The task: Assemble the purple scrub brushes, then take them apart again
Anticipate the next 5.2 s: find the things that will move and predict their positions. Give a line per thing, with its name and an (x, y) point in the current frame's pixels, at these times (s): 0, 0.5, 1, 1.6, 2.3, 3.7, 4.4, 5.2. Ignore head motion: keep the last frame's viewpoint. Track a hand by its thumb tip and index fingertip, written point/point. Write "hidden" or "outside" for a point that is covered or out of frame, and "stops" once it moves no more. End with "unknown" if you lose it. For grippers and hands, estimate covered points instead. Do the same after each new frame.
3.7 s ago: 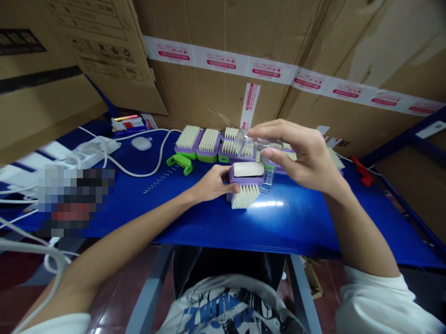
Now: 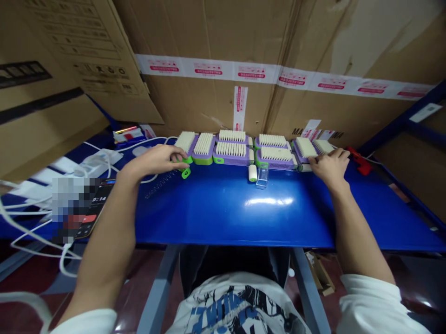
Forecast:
purple scrub brush: (323, 148) (329, 150) (291, 142) (261, 169) (260, 153) (252, 172) (252, 167) (240, 173)
green end cap with spring: (183, 169) (181, 180) (204, 167) (205, 169) (201, 162) (219, 170) (218, 168) (226, 181)
left hand: (190, 165)/(186, 160) (197, 176)/(191, 172) (209, 153)/(202, 158) (212, 154)/(208, 160) (205, 148)/(201, 154) (236, 189)/(232, 158) (236, 189)/(232, 157) (241, 195)/(237, 149)
right hand: (310, 156)/(319, 157) (321, 157)/(337, 149) (290, 164)/(299, 136) (266, 182)/(262, 158) (274, 172)/(277, 146) (256, 186)/(254, 162) (259, 185)/(257, 159) (249, 191)/(245, 165)

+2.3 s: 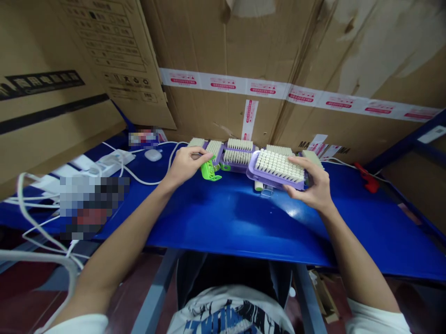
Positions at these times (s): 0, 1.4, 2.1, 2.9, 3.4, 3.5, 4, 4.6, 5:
purple scrub brush: (277, 170) (261, 183) (263, 180) (251, 185) (240, 177) (243, 178) (241, 185) (217, 186) (218, 189)
green end cap with spring: (210, 170) (225, 178) (226, 177) (232, 191) (236, 201) (240, 200) hidden hidden hidden
small white roller: (259, 186) (259, 186) (259, 186) (259, 186) (259, 186) (258, 180) (261, 167) (227, 169) (226, 170)
left hand: (213, 155)/(209, 161) (241, 197)/(238, 167) (241, 198)/(239, 166) (245, 204)/(245, 158) (241, 191)/(242, 156) (242, 191)/(243, 161) (250, 196)/(240, 164) (251, 191)/(237, 164) (250, 187)/(232, 162)
right hand: (280, 184)/(284, 159) (261, 196)/(260, 172) (264, 195)/(264, 170) (254, 200)/(252, 175) (261, 182)/(259, 177) (252, 186)/(254, 178) (263, 176)/(257, 163) (240, 174)/(232, 165) (234, 173)/(231, 165)

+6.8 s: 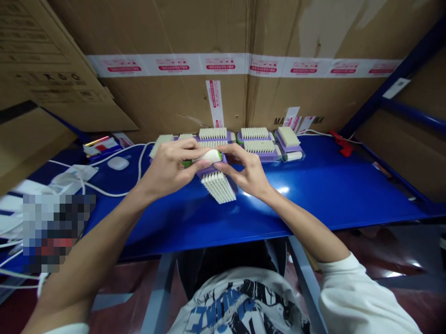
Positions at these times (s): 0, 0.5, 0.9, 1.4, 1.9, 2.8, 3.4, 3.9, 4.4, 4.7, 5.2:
purple scrub brush: (217, 181) (215, 182) (221, 181) (216, 180) (217, 177) (221, 179) (290, 128) (324, 141) (309, 137) stops
small white roller: (210, 158) (204, 162) (211, 160) (207, 158) (208, 160) (223, 158) hidden hidden hidden hidden hidden
clear plastic cover: hidden hidden hidden hidden (243, 180) (200, 155) (300, 99) hidden hidden hidden hidden
left hand: (214, 160)/(214, 162) (223, 162)/(216, 163) (227, 161)/(221, 161) (220, 160)/(223, 152) (218, 174)/(215, 152) (222, 175)/(216, 151) (190, 145)/(182, 133) (168, 143)/(163, 132) (161, 142)/(157, 140) (177, 153)/(161, 131) (184, 167)/(166, 134)
right hand: (214, 164)/(211, 153) (213, 168)/(207, 154) (216, 165)/(212, 152) (214, 168)/(212, 151) (245, 170)/(249, 160) (226, 165)/(211, 156) (301, 116)/(307, 106) (329, 142)/(350, 141) (313, 150)/(320, 147) (307, 140)/(308, 134) unknown

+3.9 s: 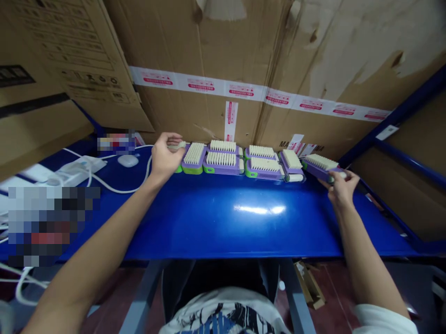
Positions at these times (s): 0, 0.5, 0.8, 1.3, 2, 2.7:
purple scrub brush: (323, 168) (309, 163) (307, 165) stops
left hand: (181, 150)/(179, 140) (172, 148)/(169, 145) (186, 160)/(175, 137) (190, 174)/(178, 141) (189, 173)/(177, 141) (214, 168)/(204, 169)
right hand: (328, 170)/(346, 172) (313, 175)/(319, 174) (308, 166)/(309, 159) unknown

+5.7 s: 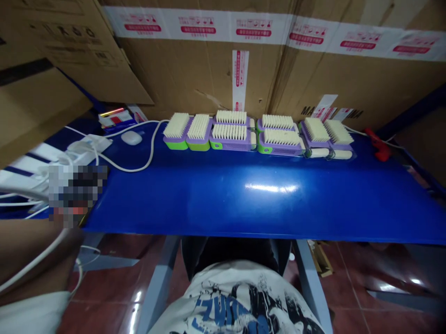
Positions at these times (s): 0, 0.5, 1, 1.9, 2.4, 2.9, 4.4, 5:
purple scrub brush: (177, 130) (177, 130) (180, 129) (188, 114) (250, 172) (250, 167) (279, 168) (272, 172)
green end cap with spring: (176, 145) (176, 145) (176, 144) (177, 141) hidden hidden (196, 161) (196, 159)

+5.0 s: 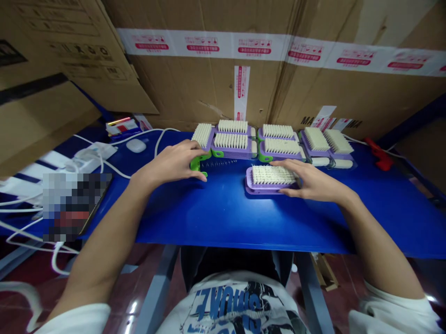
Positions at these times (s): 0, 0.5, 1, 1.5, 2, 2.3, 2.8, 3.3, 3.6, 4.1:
purple scrub brush: (272, 179) (273, 178) (270, 178) (249, 185) (251, 184) (250, 189) (253, 188) (247, 181) (248, 183) (253, 164)
green end cap with spring: (198, 165) (198, 168) (207, 158) (201, 160) stops
clear plastic cover: hidden hidden hidden hidden (287, 183) (288, 198) (294, 196) (279, 190) (283, 192) (284, 190)
left hand: (209, 173)/(209, 154) (201, 162)/(196, 158) (206, 154)/(207, 162) (245, 204)/(256, 163) (250, 199)/(250, 165) (244, 197)/(249, 173) (245, 191)/(251, 182) (243, 181)/(235, 185) (245, 182)/(237, 187) (233, 155)/(239, 149)
right hand: (279, 190)/(269, 164) (277, 190)/(269, 164) (275, 191)/(267, 166) (255, 202)/(250, 161) (274, 208)/(275, 167) (269, 207)/(277, 189) (270, 208)/(283, 188) (275, 189)/(271, 173) (276, 188)/(272, 175) (274, 172)/(283, 154)

